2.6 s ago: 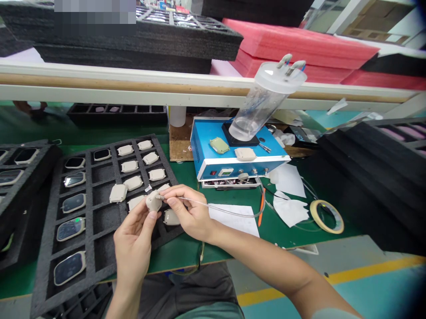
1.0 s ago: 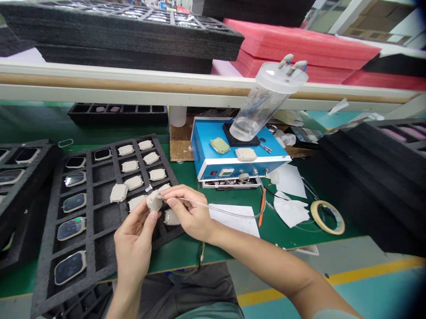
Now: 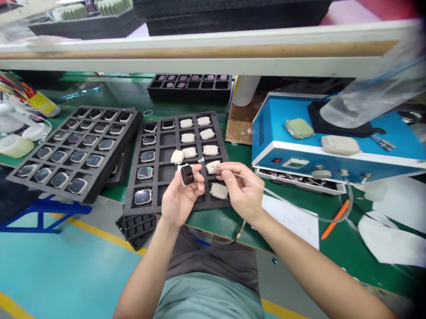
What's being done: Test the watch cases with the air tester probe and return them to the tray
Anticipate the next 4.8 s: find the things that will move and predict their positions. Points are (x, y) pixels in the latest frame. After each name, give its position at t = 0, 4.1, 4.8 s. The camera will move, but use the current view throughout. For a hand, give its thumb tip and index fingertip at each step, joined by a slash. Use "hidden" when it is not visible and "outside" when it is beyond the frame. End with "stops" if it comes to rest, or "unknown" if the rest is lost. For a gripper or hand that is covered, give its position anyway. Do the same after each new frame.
air tester probe with clear tube: (238, 175) hidden (238, 204)
printed record sheet: hidden (278, 199) (177, 165)
left hand: (183, 169)/(200, 168) (166, 153)/(197, 172) (166, 184)/(160, 171)
right hand: (224, 172)/(219, 171) (409, 206)/(386, 189) outside/(417, 227)

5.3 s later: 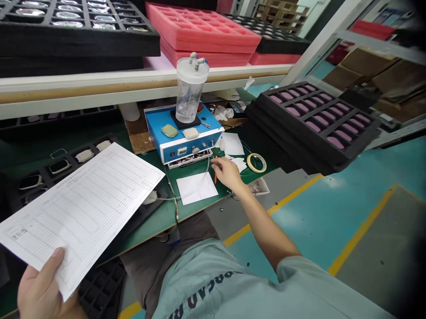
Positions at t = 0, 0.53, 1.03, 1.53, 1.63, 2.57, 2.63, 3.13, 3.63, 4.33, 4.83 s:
printed record sheet: (83, 208) (108, 209) (102, 224) (69, 248) (69, 248) (98, 223) (100, 221) (98, 228) (116, 213) stops
dark pen: hidden hidden hidden (234, 187) (190, 228) (138, 231) (138, 230) (149, 199) (127, 221) (135, 214) (137, 215)
small black and yellow screwdriver: hidden hidden hidden hidden hidden (61, 258) (58, 255) (45, 251) (84, 232) (90, 230) (91, 230)
left hand: (75, 245)/(59, 235) (78, 244)/(67, 240) (67, 269)/(37, 260) (68, 278)/(52, 265) (101, 284)/(88, 266) (82, 257)/(68, 269) (84, 256)/(65, 269) (90, 251)/(61, 262) (112, 240)/(89, 245) (114, 240)/(95, 243) (113, 240)/(96, 244)
right hand: (213, 165)/(208, 162) (201, 170)/(198, 169) (204, 179)/(205, 177) (230, 193)/(222, 181) (189, 229)/(187, 224) (133, 235)/(118, 232) (135, 233)/(120, 230) (134, 204)/(134, 194) (105, 241)/(113, 237) (118, 231)/(124, 232) (120, 231)/(123, 234)

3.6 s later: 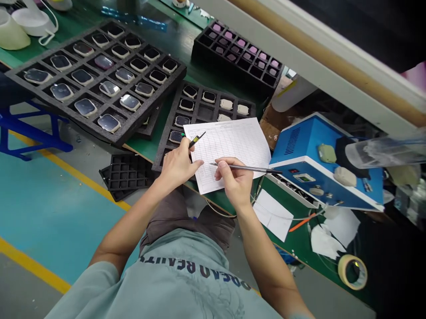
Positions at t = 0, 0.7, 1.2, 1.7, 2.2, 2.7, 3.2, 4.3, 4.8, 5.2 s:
dark pen: (242, 167) (240, 168) (241, 170) (236, 175) (241, 172) (237, 169) stops
right hand: (218, 162)/(215, 164) (218, 164)/(214, 168) (218, 165)/(214, 169) (211, 170)/(207, 172) (217, 166)/(213, 169) stops

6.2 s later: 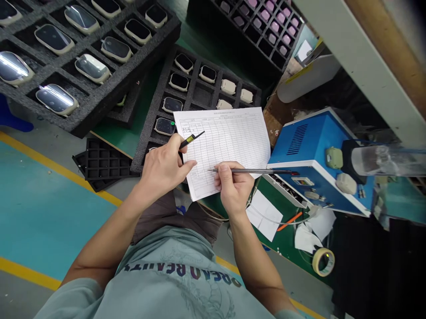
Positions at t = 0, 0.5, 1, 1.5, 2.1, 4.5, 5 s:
printed record sheet: (222, 150) (227, 149) (222, 151) (216, 157) (213, 159) hidden hidden
dark pen: (250, 170) (249, 169) (279, 156) (300, 158) (240, 173) hidden (233, 118)
small black and yellow screwdriver: (190, 139) (170, 118) (164, 100) (157, 115) (156, 118) hidden hidden
left hand: (190, 161)/(182, 152) (183, 137)/(171, 132) (183, 130)/(166, 118) (167, 139)/(157, 130) (164, 141)/(155, 133) unknown
right hand: (222, 163)/(214, 171) (219, 165)/(211, 174) (255, 144)/(242, 139) (284, 137)/(276, 126) (209, 171)/(205, 176) unknown

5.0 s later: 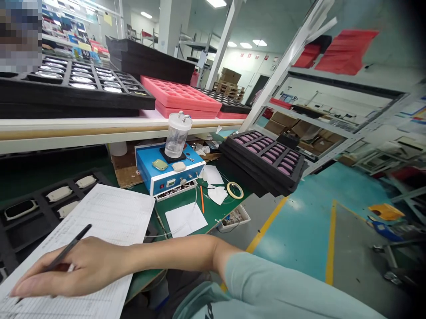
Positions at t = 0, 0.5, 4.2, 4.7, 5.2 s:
dark pen: (60, 258) (29, 265) (265, 109) (228, 190) (218, 184)
right hand: (28, 299)/(39, 288) outside (261, 101)/(248, 106) (227, 195)/(222, 188) (223, 189)/(218, 183)

